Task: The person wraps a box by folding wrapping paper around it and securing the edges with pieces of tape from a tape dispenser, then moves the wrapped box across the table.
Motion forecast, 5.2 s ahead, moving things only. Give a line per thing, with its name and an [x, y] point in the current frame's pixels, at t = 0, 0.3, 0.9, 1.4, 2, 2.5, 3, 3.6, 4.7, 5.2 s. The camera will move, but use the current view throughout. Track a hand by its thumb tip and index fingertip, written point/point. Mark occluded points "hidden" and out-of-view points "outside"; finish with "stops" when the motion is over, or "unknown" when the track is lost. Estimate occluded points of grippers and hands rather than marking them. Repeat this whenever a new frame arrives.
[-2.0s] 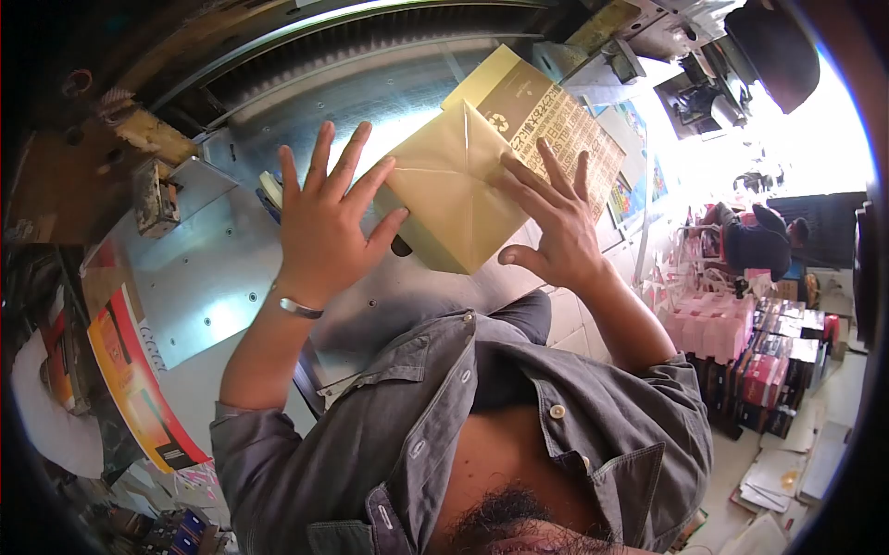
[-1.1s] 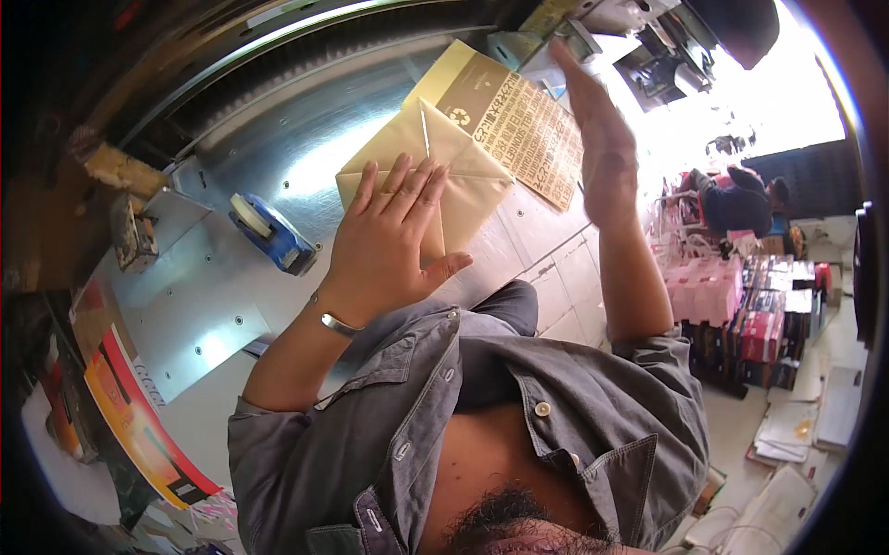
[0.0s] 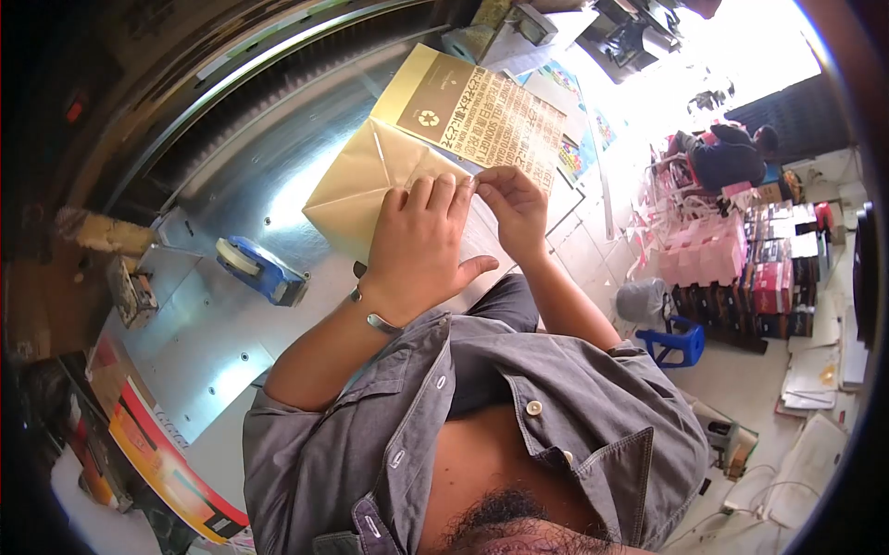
box wrapped in brown paper: [375, 187] [375, 187] [375, 187] [375, 187] [438, 246] [453, 226] [441, 208] [424, 221] [406, 208] [406, 208]
left hand: [490, 262]/[467, 180] [477, 262]/[469, 177] [303, 296]/[245, 233] [316, 264]/[322, 243] [391, 265]/[360, 226] [438, 269]/[381, 225] [398, 208]/[386, 187] [356, 198]/[377, 185] [320, 303]/[317, 287] [284, 305]/[306, 294]
right hand: [479, 186]/[480, 177] [476, 188]/[475, 178] [319, 188]/[298, 70] [370, 132]/[385, 85] [457, 244]/[497, 172] [505, 259]/[542, 184] [476, 274]/[509, 229] [483, 179]/[434, 194] [429, 306]/[421, 307] [311, 323]/[294, 271]

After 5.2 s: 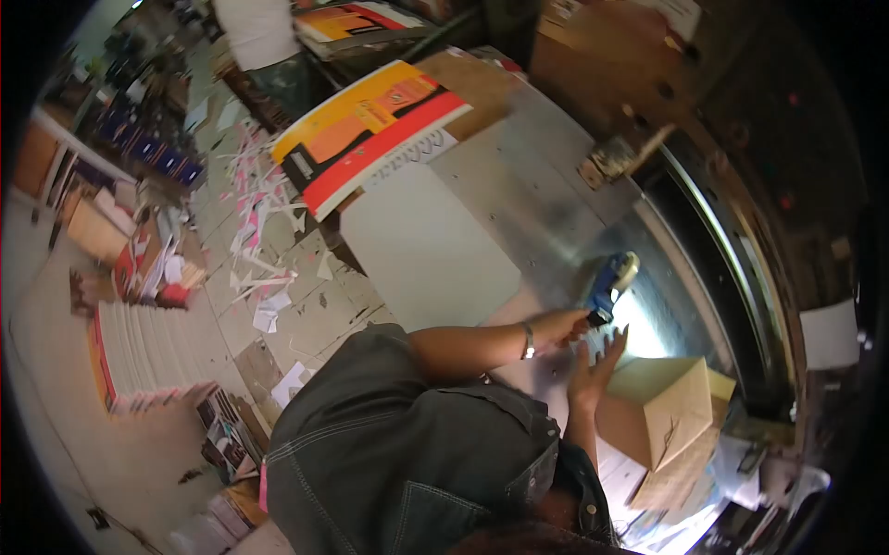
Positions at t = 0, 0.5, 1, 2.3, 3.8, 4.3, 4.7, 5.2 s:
strip of clear tape: hidden hidden hidden [578, 370] [683, 420] stops
left hand: [584, 310]/[588, 328] [583, 291]/[586, 320] [594, 290]/[597, 324] [593, 312]/[593, 318] [709, 359]/[706, 354] [704, 349]/[701, 346] [706, 357]/[703, 352] [706, 357]/[703, 351]
right hand: [584, 340]/[623, 327] [594, 311]/[604, 302] [607, 302]/[603, 302] [553, 417]/[550, 416] [658, 475]/[647, 481] [666, 466]/[656, 472] [654, 468]/[644, 473] [663, 471]/[652, 478]

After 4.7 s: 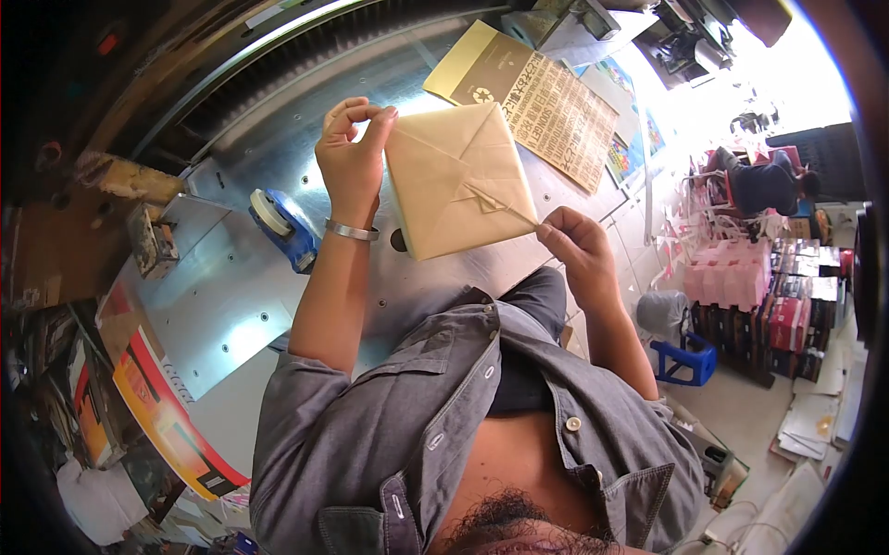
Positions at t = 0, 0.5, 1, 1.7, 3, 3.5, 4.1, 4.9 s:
strip of clear tape: [465, 171] [471, 164] [459, 158] [450, 157] [472, 189] hidden hidden hidden
left hand: [390, 112]/[384, 114] [390, 112]/[382, 114] [374, 110]/[367, 115] [329, 108]/[323, 108] [416, 304]/[451, 272] [472, 492]/[472, 293] [462, 501]/[349, 402] [385, 437]/[382, 429]
right hand: [539, 226]/[541, 240] [550, 213]/[554, 227] [543, 200]/[545, 212] [558, 203]/[562, 217] [483, 293]/[493, 297] [550, 418]/[466, 220] [478, 493]/[286, 331] [325, 253]/[325, 224]

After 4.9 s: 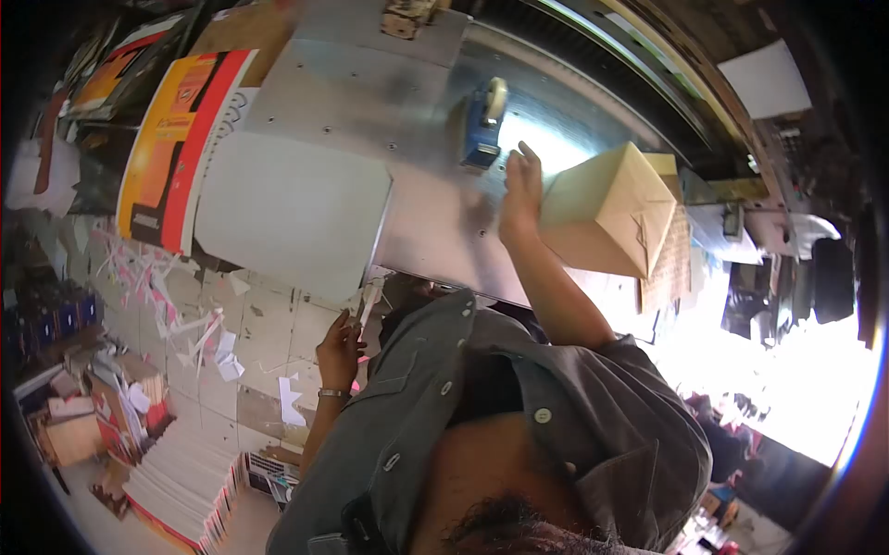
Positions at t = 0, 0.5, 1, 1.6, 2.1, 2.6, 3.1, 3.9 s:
strip of clear tape: hidden hidden [486, 156] [490, 185] [485, 191] [486, 193] [609, 231] [616, 221]
left hand: [354, 330]/[356, 321] [392, 299]/[392, 307] [469, 145]/[492, 157] [473, 139]/[490, 156] [484, 150]/[487, 157] [479, 158]/[477, 157] [605, 197]/[602, 170] [572, 224]/[568, 224]
right hand: [510, 157]/[518, 145] [485, 142]/[484, 142] [492, 151]/[490, 162] [493, 211]/[488, 212] [486, 215]/[488, 219] [492, 220]/[491, 225] [611, 273]/[611, 272] [653, 218]/[656, 219]

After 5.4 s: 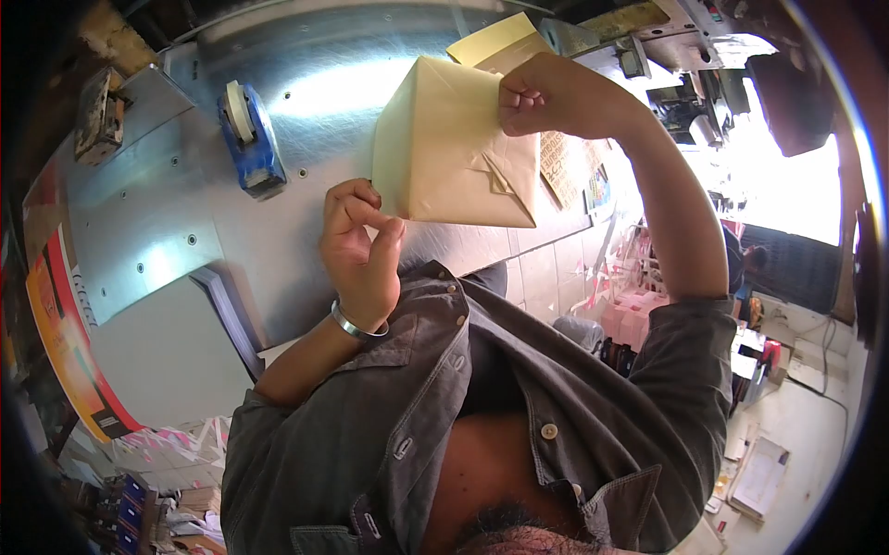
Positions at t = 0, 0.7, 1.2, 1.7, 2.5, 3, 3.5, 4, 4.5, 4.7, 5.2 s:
strip of clear tape: [451, 176] [550, 158] [570, 137] [562, 154] [453, 184] [452, 185] [451, 184] [451, 184] [454, 180] [452, 181] [457, 176]
left hand: [398, 224]/[387, 223] [445, 195]/[471, 168] [468, 149]/[487, 124] [468, 163]/[473, 151] [404, 218]/[391, 228] [411, 221]/[394, 228] [409, 219]/[390, 225] [411, 217]/[378, 229] [414, 214]/[368, 227] [419, 213]/[381, 209] [417, 215]/[426, 199]
right hand: [509, 123]/[518, 119] [628, 160]/[647, 146] [649, 177]/[671, 163] [645, 159]/[665, 152] [497, 140]/[511, 130] [493, 141]/[508, 131] [494, 136]/[509, 127] [497, 135]/[521, 108] [464, 244]/[462, 165] [449, 276]/[441, 201] [489, 218]/[495, 146]

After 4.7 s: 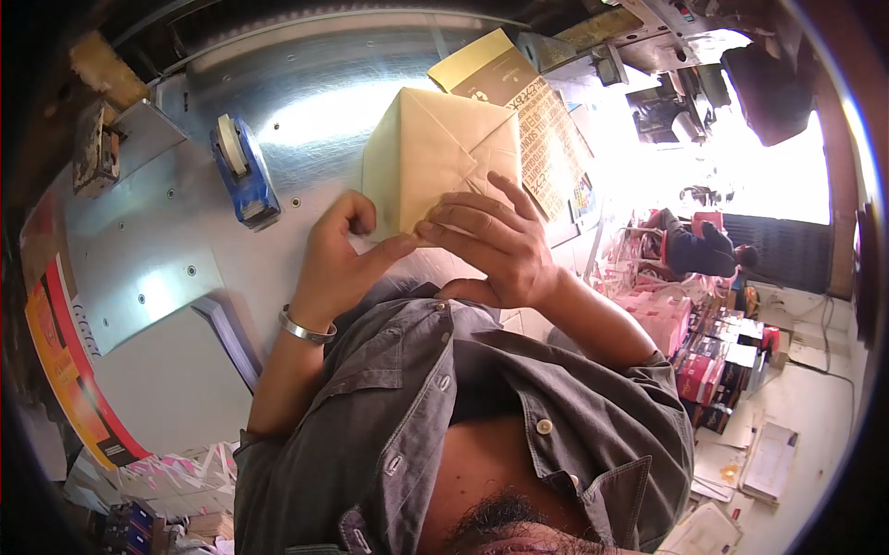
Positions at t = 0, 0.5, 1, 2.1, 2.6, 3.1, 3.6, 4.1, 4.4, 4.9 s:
strip of clear tape: hidden hidden hidden hidden hidden hidden hidden [267, 200] [306, 230] [309, 231]
left hand: [409, 239]/[373, 236] [408, 241]/[415, 224] [410, 241]/[415, 216] [402, 249]/[412, 241] [420, 284]/[363, 194] [343, 238]/[348, 226] [261, 211]/[277, 195] [260, 208]/[273, 199] [263, 203]/[274, 199] [275, 198]/[279, 199]
right hand: [441, 297]/[429, 226] [475, 239]/[477, 170] [441, 290]/[442, 213] [439, 277]/[451, 204] [492, 244]/[558, 191] [462, 306]/[484, 262] [262, 188]/[262, 171] [277, 199]/[281, 199] [322, 247]/[328, 247] [328, 258]/[331, 259]

